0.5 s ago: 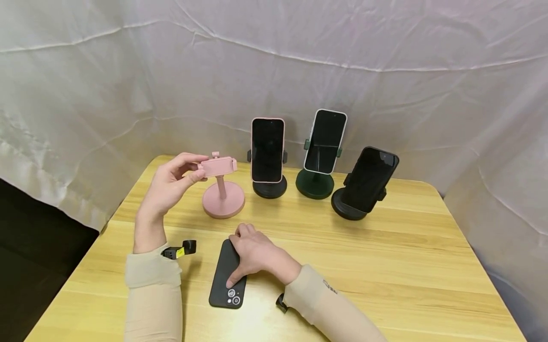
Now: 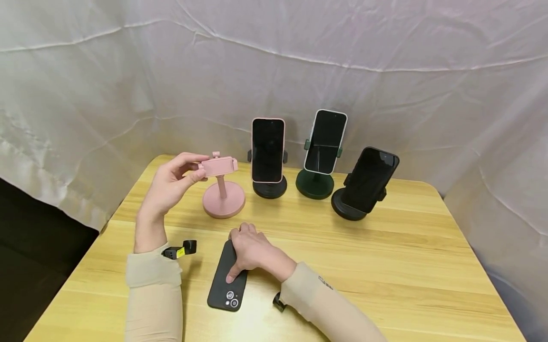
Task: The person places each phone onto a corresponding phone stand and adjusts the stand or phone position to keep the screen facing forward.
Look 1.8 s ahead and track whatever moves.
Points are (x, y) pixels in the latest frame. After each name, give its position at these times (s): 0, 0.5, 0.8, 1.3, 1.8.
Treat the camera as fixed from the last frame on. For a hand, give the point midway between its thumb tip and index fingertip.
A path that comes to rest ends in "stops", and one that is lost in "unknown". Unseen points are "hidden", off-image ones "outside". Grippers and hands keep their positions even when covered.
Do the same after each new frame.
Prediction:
black phone with dual rear cameras: (228, 276) (229, 279) (231, 278) (238, 261) (257, 227)
left hand: (208, 167) (208, 166) (207, 167) (209, 167) (205, 153)
right hand: (231, 259) (235, 259) (237, 256) (246, 233) (270, 204)

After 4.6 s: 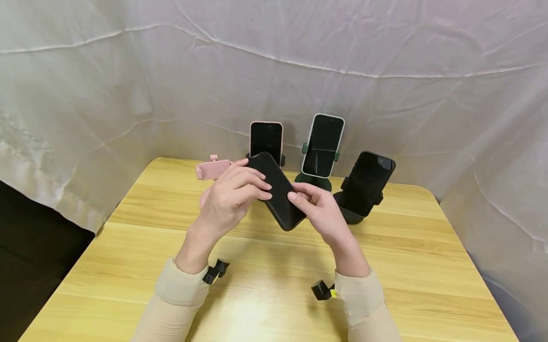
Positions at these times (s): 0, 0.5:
left hand: (269, 195) (266, 182)

